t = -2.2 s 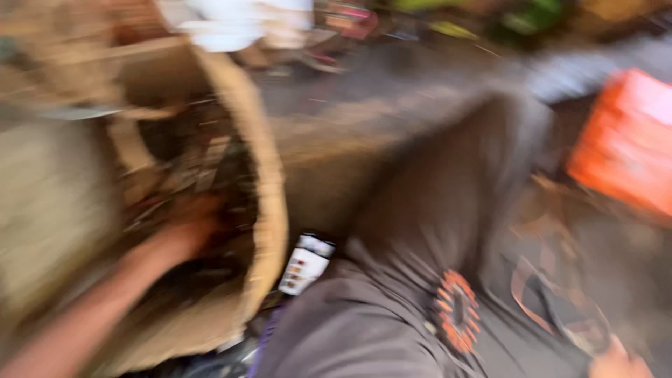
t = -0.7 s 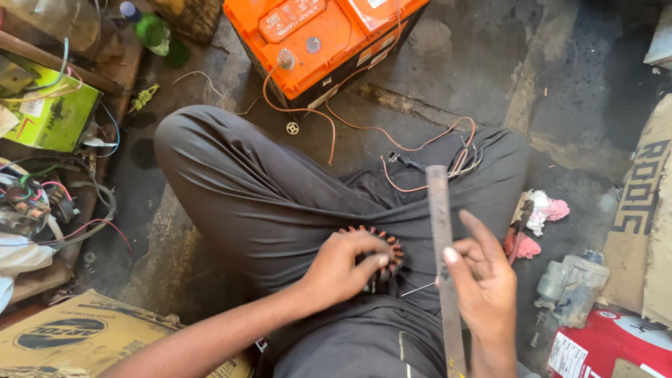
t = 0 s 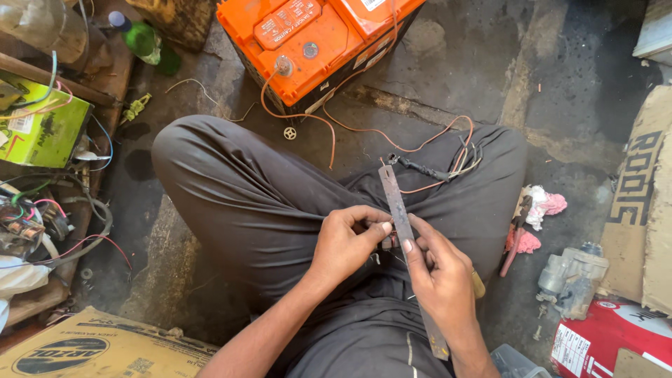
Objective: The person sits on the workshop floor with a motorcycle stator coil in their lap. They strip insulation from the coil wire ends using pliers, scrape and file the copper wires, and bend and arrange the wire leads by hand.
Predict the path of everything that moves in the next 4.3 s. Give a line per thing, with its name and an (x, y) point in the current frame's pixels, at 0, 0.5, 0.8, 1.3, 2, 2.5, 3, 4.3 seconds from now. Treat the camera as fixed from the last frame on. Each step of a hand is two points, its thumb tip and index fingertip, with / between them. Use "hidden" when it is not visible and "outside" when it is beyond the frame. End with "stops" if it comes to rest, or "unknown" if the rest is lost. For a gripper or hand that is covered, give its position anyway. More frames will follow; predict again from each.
round stator with copper windings: (380, 237) (379, 239) (379, 244) (373, 243) (364, 244) (361, 246) (358, 245) (362, 238)
flat metal hacksaw blade: (413, 260) (424, 245) (402, 229) (405, 230) (401, 221) (404, 220) (408, 216) (422, 216)
left hand: (387, 226)/(392, 222) (384, 225)/(388, 220) (386, 234)/(391, 232) (379, 227)/(385, 223) (370, 227)/(377, 218) (367, 228)/(375, 217) (364, 227)/(373, 216) (365, 224)/(374, 209)
right hand: (408, 242)/(413, 215) (419, 224)/(422, 201) (398, 222)/(402, 197) (406, 232)/(405, 208) (404, 221)/(397, 198) (409, 224)/(399, 200) (409, 223)/(400, 200) (416, 225)/(404, 205)

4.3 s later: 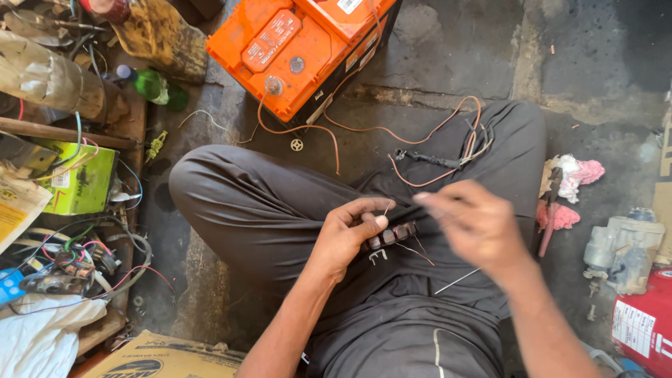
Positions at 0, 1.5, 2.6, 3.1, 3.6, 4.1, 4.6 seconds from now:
flat metal hacksaw blade: (437, 208) (409, 213) (432, 208) (413, 210) (426, 207) (447, 200) (465, 201)
right hand: (433, 218)/(416, 200) (417, 217)/(400, 200) (427, 216)/(415, 201) (421, 218)/(404, 204) (429, 216)/(412, 200) (439, 211)/(423, 193) (443, 210)/(430, 193)

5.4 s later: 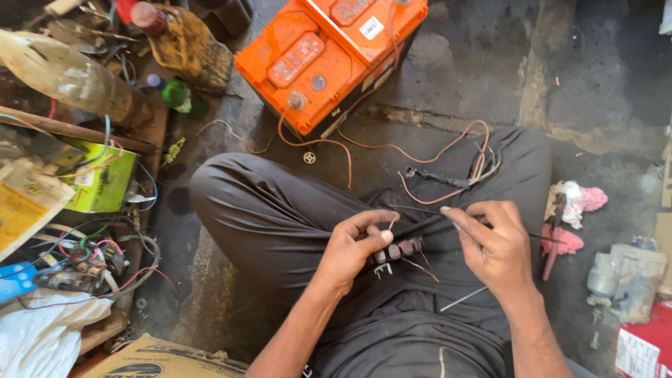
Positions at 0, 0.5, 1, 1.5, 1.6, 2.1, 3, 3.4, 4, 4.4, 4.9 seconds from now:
round stator with copper windings: (394, 250) (395, 250) (387, 235) (407, 263) (404, 263) (382, 267) (396, 269) (385, 231) (396, 238) stops
flat metal hacksaw blade: (472, 222) (453, 218) (475, 230) (456, 266) (436, 266) (423, 280) (483, 247) (454, 231) (461, 227) (479, 238) (486, 255)
left hand: (390, 237)/(397, 219) (390, 239)/(397, 220) (376, 225)/(372, 215) (406, 254)/(401, 253) (411, 255)/(405, 252) (399, 279)/(396, 278) (405, 302)/(397, 277) (410, 247)/(397, 229) (432, 249)/(433, 228) (440, 242)/(440, 244) (442, 242)/(435, 244)
right hand: (452, 229)/(437, 209) (446, 235)/(428, 215) (467, 226)/(472, 208) (443, 234)/(430, 212) (433, 232)/(418, 214) (413, 257)/(394, 239) (489, 256)/(482, 228) (426, 246)/(436, 215) (441, 226)/(443, 222) (459, 235)/(459, 235) (482, 251)/(487, 234)

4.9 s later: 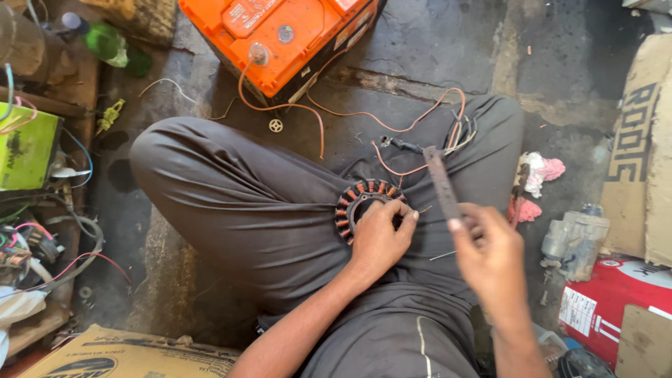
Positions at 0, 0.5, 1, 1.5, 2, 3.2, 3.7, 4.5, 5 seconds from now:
flat metal hacksaw blade: (458, 226) (429, 225) (439, 227) (416, 219) (420, 214) (413, 211) (418, 216) (444, 235) (422, 220)
right hand: (454, 221)/(459, 205) (423, 221)/(429, 189) (439, 232)/(439, 202) (415, 219)/(416, 190) (421, 222)/(421, 194) (418, 226)/(415, 198) (422, 229)/(420, 203) (441, 242)/(440, 217) (420, 224)/(419, 193)

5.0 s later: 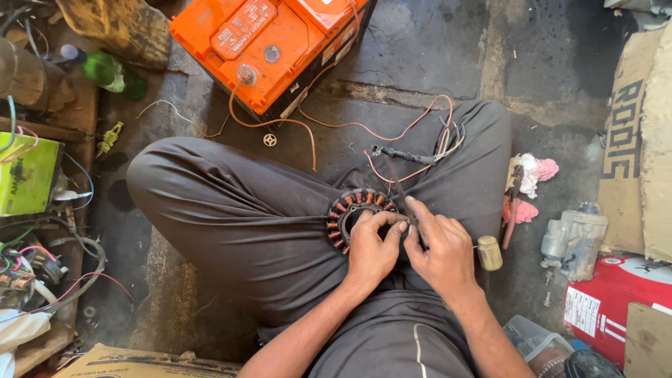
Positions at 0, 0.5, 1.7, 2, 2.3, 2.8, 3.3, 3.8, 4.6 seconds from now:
flat metal hacksaw blade: (417, 226) (421, 232) (415, 230) (478, 243) (416, 223) (412, 223) (413, 223) (413, 224) (485, 243)
right hand: (416, 230)/(412, 200) (422, 240)/(418, 211) (416, 232)/(413, 205) (470, 248)/(469, 219) (419, 232)/(414, 206) (420, 230)/(415, 206) (419, 232)/(413, 208) (417, 231)/(415, 205) (472, 238)/(470, 213)

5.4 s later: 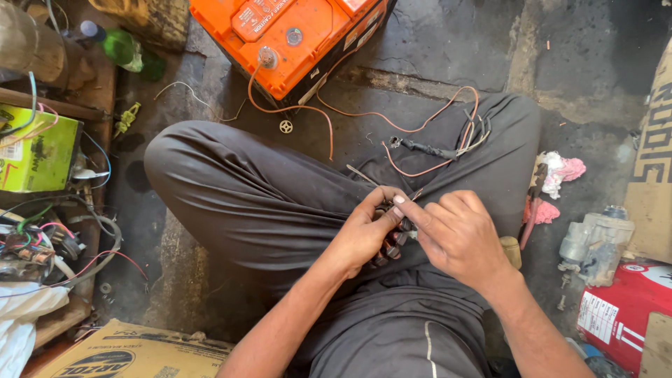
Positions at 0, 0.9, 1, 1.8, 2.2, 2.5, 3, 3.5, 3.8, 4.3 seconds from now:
flat metal hacksaw blade: (414, 213) (484, 219) (465, 225) (434, 219) (419, 213) (487, 219) (485, 218) (475, 213) (415, 212) (417, 212)
right hand: (420, 230)/(403, 201) (474, 229)/(460, 201) (457, 227)/(444, 202) (438, 224)/(423, 197) (429, 225)/(414, 198) (473, 224)/(464, 197) (475, 219)/(466, 193) (465, 217)/(453, 193) (426, 224)/(408, 199) (428, 225)/(412, 200)

